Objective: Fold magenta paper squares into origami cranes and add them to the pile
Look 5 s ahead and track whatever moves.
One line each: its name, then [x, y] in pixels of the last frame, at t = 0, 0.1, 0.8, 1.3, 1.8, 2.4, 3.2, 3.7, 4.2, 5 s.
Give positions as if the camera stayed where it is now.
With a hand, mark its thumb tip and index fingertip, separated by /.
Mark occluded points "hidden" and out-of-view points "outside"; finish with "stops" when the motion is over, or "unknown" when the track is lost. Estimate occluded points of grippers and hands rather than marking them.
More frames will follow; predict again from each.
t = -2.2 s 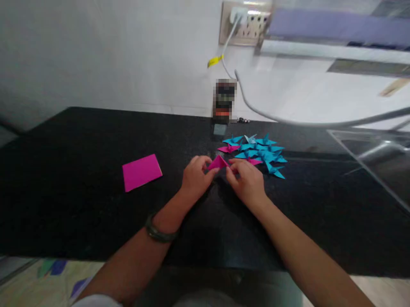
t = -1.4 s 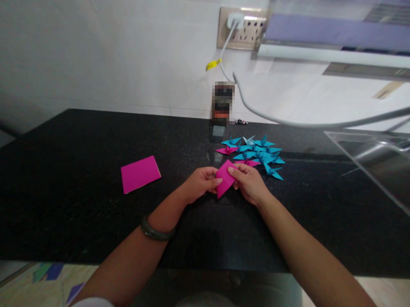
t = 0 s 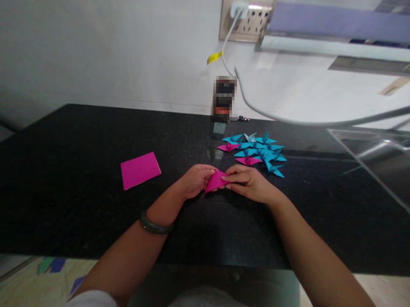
partly folded magenta paper: [216, 180] [216, 180] [215, 178] [215, 178] [215, 178] [216, 178] [215, 178] [213, 177] [215, 179] [210, 171]
left hand: [218, 173]/[223, 175] [217, 173]/[222, 174] [218, 171]/[222, 172] [218, 170]/[222, 172] [217, 170]/[221, 171] [218, 171]/[222, 172] [216, 171]/[222, 170] [218, 164]/[221, 171] [222, 169]/[220, 172] [214, 159]/[213, 163]
right hand: [229, 186]/[219, 181] [229, 186]/[218, 181] [230, 182]/[218, 179] [227, 181]/[216, 176] [227, 183]/[217, 180] [228, 181]/[216, 172] [227, 181]/[217, 179] [226, 181]/[216, 179] [224, 180]/[219, 177] [234, 175]/[232, 179]

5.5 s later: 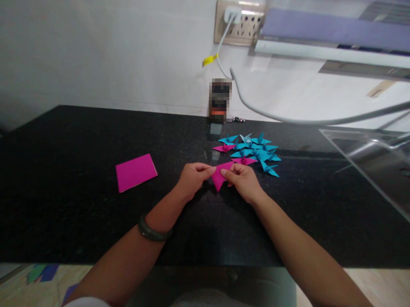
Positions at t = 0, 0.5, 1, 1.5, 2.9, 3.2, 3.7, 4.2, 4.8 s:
partly folded magenta paper: [220, 175] [223, 170] [219, 172] [218, 172] [220, 171] [226, 170] [226, 170] [228, 166] [228, 167]
left hand: [218, 169]/[216, 171] [219, 168]/[216, 173] [216, 166]/[214, 174] [215, 165]/[214, 174] [216, 165]/[215, 171] [221, 174]/[219, 179] [222, 180]/[221, 181] stops
right hand: [220, 170]/[224, 176] [222, 171]/[227, 179] [224, 170]/[223, 175] [222, 174]/[222, 174] [224, 168]/[222, 167] [224, 170]/[226, 161] [220, 173]/[222, 171] [226, 167]/[226, 169] [226, 168]/[226, 171]

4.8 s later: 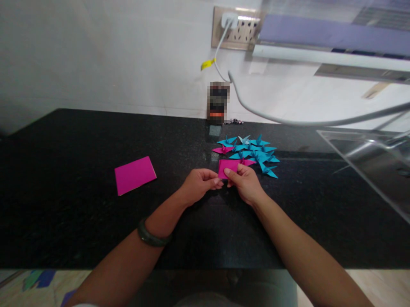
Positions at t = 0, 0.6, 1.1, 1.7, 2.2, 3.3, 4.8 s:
partly folded magenta paper: [227, 169] [225, 175] [223, 180] [222, 181] [223, 179] [223, 174] [215, 171]
left hand: [224, 182]/[222, 181] [223, 180]/[219, 182] [224, 182]/[218, 181] [220, 171]/[215, 188] [224, 184]/[217, 191] [221, 178]/[215, 186] [214, 166]/[212, 166]
right hand: [225, 170]/[225, 173] [223, 171]/[225, 174] [220, 175]/[223, 180] [219, 176]/[223, 182] [225, 169]/[228, 181] [222, 171]/[224, 175] [221, 174]/[225, 172]

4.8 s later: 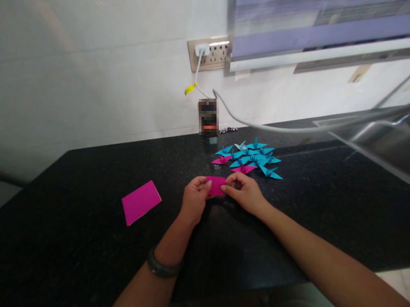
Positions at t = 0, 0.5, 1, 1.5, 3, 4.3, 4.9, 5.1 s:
partly folded magenta paper: [216, 186] [218, 188] [218, 191] [218, 191] [218, 194] [216, 190] [224, 193] [218, 186]
left hand: [214, 181]/[212, 181] [214, 181]/[217, 183] [213, 183]/[216, 183] [214, 183]/[217, 184] [218, 185]/[216, 188] [215, 183]/[216, 189] [228, 196]/[226, 197] [221, 186]/[220, 191]
right hand: [222, 187]/[226, 184] [226, 185]/[218, 180] [226, 194]/[213, 188] [224, 194]/[213, 191] [222, 201]/[213, 201] [222, 190]/[228, 198] [223, 187]/[226, 191] [235, 179]/[235, 184]

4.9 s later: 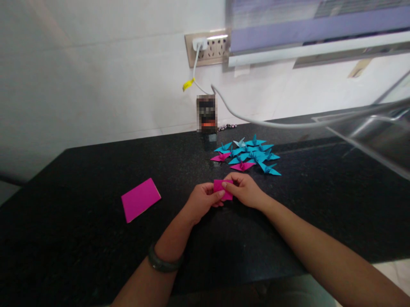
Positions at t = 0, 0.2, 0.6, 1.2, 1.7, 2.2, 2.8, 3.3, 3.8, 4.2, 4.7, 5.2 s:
partly folded magenta paper: [222, 189] [216, 183] [216, 182] [215, 180] [217, 183] [219, 182] [219, 181] [219, 183] stops
left hand: [227, 192]/[225, 193] [219, 182]/[219, 187] [217, 179]/[219, 185] [215, 179]/[219, 182] [219, 181]/[221, 184] [220, 181]/[223, 183] [224, 184]/[224, 182] [224, 185]/[225, 184] [218, 183]/[213, 179] [219, 180]/[217, 188] [218, 180]/[217, 188] [214, 180]/[215, 189]
right hand: [221, 183]/[225, 187] [233, 175]/[234, 180] [282, 170]/[246, 188] [225, 186]/[228, 180] [225, 187]/[222, 185] [224, 183]/[223, 184] [226, 182]/[226, 185] [224, 181]/[226, 179] [221, 183]/[227, 189] [218, 187]/[225, 191] [219, 187]/[221, 189] [219, 189]/[221, 192]

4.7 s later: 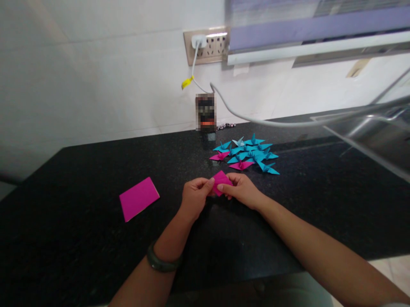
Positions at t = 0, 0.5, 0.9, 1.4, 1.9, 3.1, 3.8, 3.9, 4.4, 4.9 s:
left hand: [217, 180]/[216, 187] [213, 179]/[214, 188] [213, 178]/[213, 185] [214, 179]/[214, 175] [215, 181]/[217, 179] [223, 185]/[223, 177] [222, 185]/[221, 186] [223, 187]/[221, 185] [222, 182]/[222, 189] [219, 187]/[221, 192]
right hand: [217, 187]/[220, 189] [218, 188]/[220, 192] [219, 184]/[220, 185] [225, 185]/[219, 180] [223, 186]/[219, 187] [224, 178]/[225, 182] [226, 175]/[228, 177] [227, 173]/[229, 176] [224, 177]/[225, 180] [222, 185]/[221, 168]

